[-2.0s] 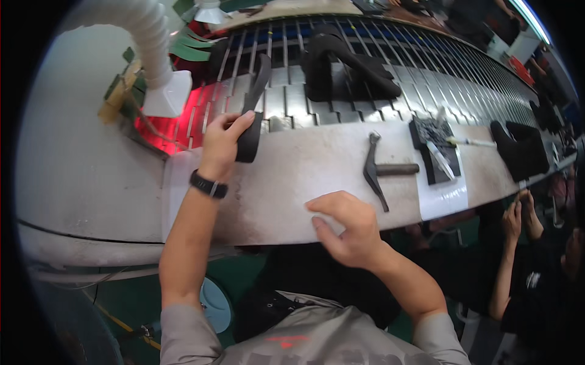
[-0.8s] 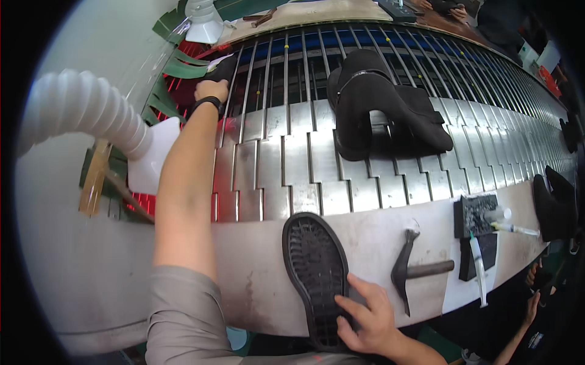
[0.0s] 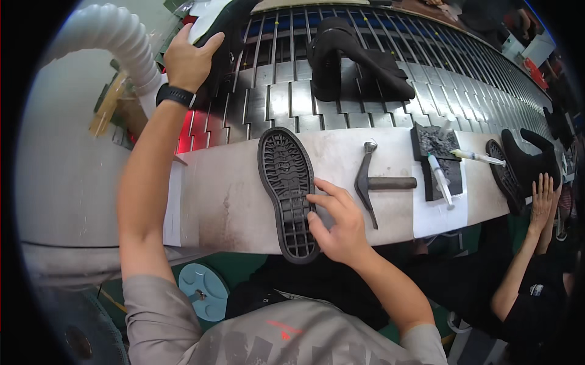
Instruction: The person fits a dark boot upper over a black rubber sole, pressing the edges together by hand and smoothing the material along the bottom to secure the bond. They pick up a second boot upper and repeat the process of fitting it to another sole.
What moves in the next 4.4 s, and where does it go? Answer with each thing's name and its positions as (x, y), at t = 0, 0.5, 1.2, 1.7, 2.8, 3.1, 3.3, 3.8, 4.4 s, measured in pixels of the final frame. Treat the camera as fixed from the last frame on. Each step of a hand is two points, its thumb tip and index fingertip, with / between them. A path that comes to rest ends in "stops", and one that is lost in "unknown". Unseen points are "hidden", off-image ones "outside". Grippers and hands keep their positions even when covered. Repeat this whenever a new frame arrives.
black rubber sole: (289, 192) (281, 160) (300, 190) (297, 284) (284, 285) (290, 285) stops
dark suede boot upper: (222, 41) (256, 268) (368, 286) (362, 289) (321, 327) stops
left hand: (221, 30)/(191, 22) (158, 301)/(178, 251) (276, 122)/(278, 110) (263, 236)/(319, 236) (243, 264)/(317, 259) (254, 269)/(325, 265) (256, 270)/(326, 267) (243, 263)/(321, 271) (255, 272)/(325, 270)
right hand: (314, 213)/(313, 196) (296, 295)/(290, 278) (382, 275)/(352, 270) (375, 264)/(334, 266) (310, 301)/(296, 286) (313, 301)/(297, 287) (314, 301)/(296, 288) (315, 299)/(294, 288) (320, 296)/(295, 288)

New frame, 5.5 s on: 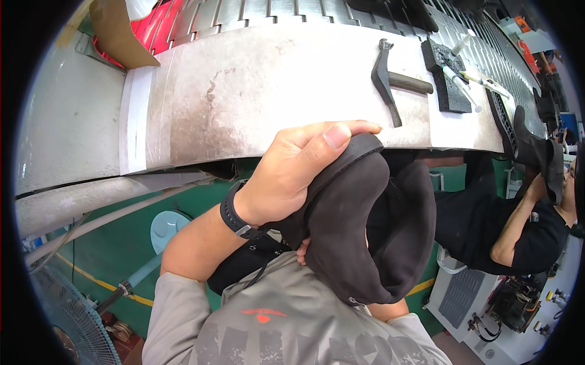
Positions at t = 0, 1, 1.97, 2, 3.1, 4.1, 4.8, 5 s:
black rubber sole: (334, 166) (341, 166) (340, 164) (341, 163) (351, 161) (371, 147) (410, 25) (407, 4)
dark suede boot upper: (347, 237) (365, 230) (360, 231) (360, 231) (368, 228) (341, 246) (342, 49) (344, 40)
left hand: (341, 122)/(375, 127) (341, 198)/(347, 150) (341, 183)/(352, 138) (340, 182)/(352, 138) (336, 189)/(340, 147) (339, 222)/(360, 78) (353, 86)/outside (351, 84)/outside
right hand: (364, 208)/(345, 180) (336, 221)/(322, 230) (340, 215)/(319, 227) (340, 215)/(319, 227) (330, 222)/(319, 232) (373, 220)/(378, 180) (431, 100)/(452, 86) (392, 10)/outside

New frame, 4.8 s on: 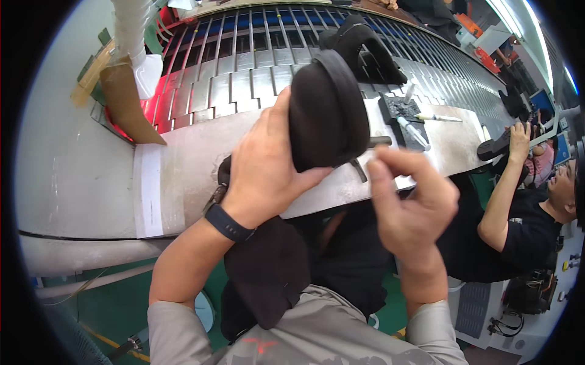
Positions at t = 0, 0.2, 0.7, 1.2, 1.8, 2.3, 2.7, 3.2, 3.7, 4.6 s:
black rubber sole: (352, 105) (344, 95) (342, 103) (311, 72) (294, 78) (291, 86) (293, 94) (285, 87) (278, 79) (298, 52)
dark suede boot upper: (306, 137) (304, 135) (299, 120) (282, 109) (268, 110) (265, 116) (265, 118) (259, 116) (256, 109) (277, 112)
left hand: (318, 161)/(289, 84) (317, 160)/(284, 81) (314, 152)/(273, 78) (303, 139)/(259, 75) (293, 127)/(261, 71) (284, 126)/(258, 73) (280, 128)/(257, 68) (277, 126)/(253, 69) (276, 119)/(253, 77) (291, 151)/(249, 80)
right hand: (367, 164)/(379, 150) (330, 111)/(335, 60) (321, 82)/(308, 50) (301, 78)/(294, 39) (287, 84)/(294, 36) (287, 99)/(288, 53) (286, 106)/(286, 71) (273, 97)/(268, 67) (273, 106)/(285, 73) (273, 23)/(264, 41)

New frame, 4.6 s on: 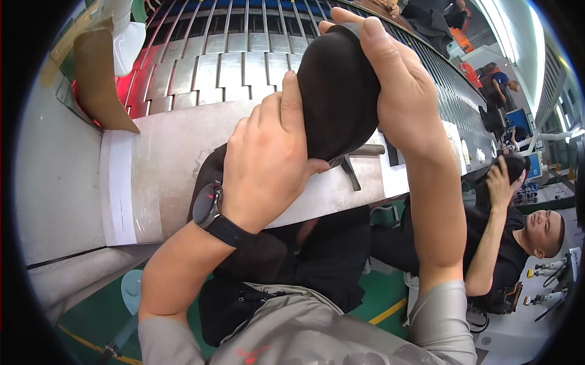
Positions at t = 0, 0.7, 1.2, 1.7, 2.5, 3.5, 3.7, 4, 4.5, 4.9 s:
black rubber sole: (367, 59) (345, 225) (348, 148) (352, 160) (367, 141) (409, 164) (416, 161) (412, 146) (399, 143) (378, 137)
dark suede boot upper: (324, 119) (249, 258) (288, 162) (297, 165) (311, 177) (372, 166) (380, 167) (369, 149) (366, 133) (326, 158)
left hand: (317, 157)/(292, 71) (243, 180)/(248, 155) (275, 183)/(261, 84) (306, 149)/(303, 59) (309, 154)/(308, 55) (328, 212)/(343, 120) (334, 214)/(349, 122) (329, 187)/(342, 101) (341, 153)/(350, 78) (333, 131)/(322, 54)
right hand: (365, 22)/(328, 32) (332, 320)/(357, 341) (357, 189)/(335, 150) (420, 80)/(398, 70) (406, 78)/(379, 59) (421, 123)/(412, 104) (423, 122)/(416, 102) (419, 87)/(390, 77) (403, 67)/(372, 66) (399, 60)/(367, 54)

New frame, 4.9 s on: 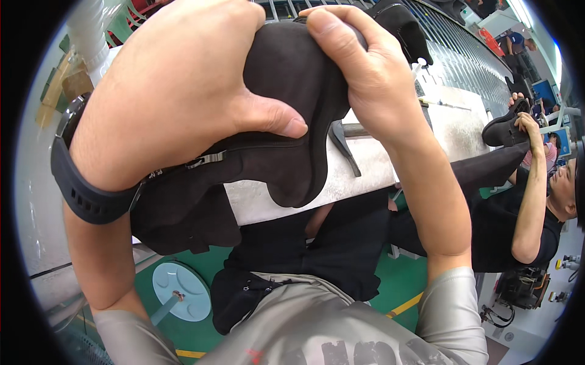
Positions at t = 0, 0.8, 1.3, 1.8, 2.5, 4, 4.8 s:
black rubber sole: (329, 114) (281, 115) (287, 107) (427, 234) (386, 241) (289, 212) (294, 211)
dark suede boot upper: (261, 151) (206, 123) (221, 126) (361, 266) (319, 273) (228, 192) (239, 191)
left hand: (268, 118)/(234, 38) (230, 76)/(214, 58) (260, 83)/(225, 57) (345, 275)/(312, 231) (339, 299)/(339, 287) (283, 247)/(247, 213) (277, 258)/(256, 225)
right hand: (323, 10)/(305, 18) (282, 68)/(266, 69) (290, 122)/(285, 98) (458, 286)/(434, 162) (378, 351)/(424, 302) (291, 237)/(268, 229) (314, 211)/(287, 190)

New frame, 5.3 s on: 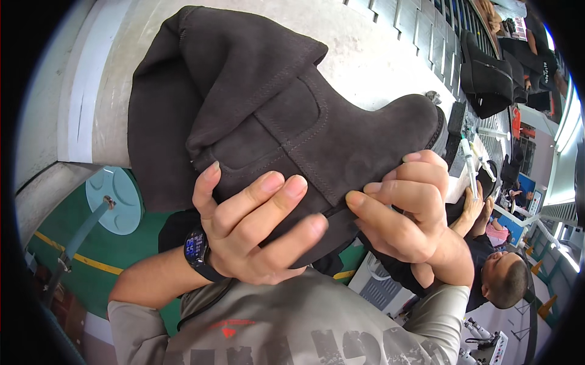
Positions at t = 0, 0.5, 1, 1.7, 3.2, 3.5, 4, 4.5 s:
black rubber sole: (352, 214) (375, 194) (366, 195) (401, 192) (379, 193) (388, 181) (396, 174) (317, 162)
dark suede boot upper: (279, 137) (274, 133) (252, 89) (292, 125) (287, 134) (289, 116) (308, 126) (275, 185)
left hand: (312, 260)/(311, 218) (324, 268)/(327, 220) (349, 209)/(380, 101) (348, 218)/(370, 125) (331, 184)/(351, 120) (330, 188)/(355, 124) (320, 271)/(345, 162) (210, 124)/(210, 60)
right hand: (360, 217)/(359, 200) (360, 210)/(413, 130) (362, 198)/(375, 162) (423, 194)/(386, 156) (372, 197)/(366, 203) (351, 198)/(387, 214) (438, 43)/(399, 55) (428, 144)/(376, 151)

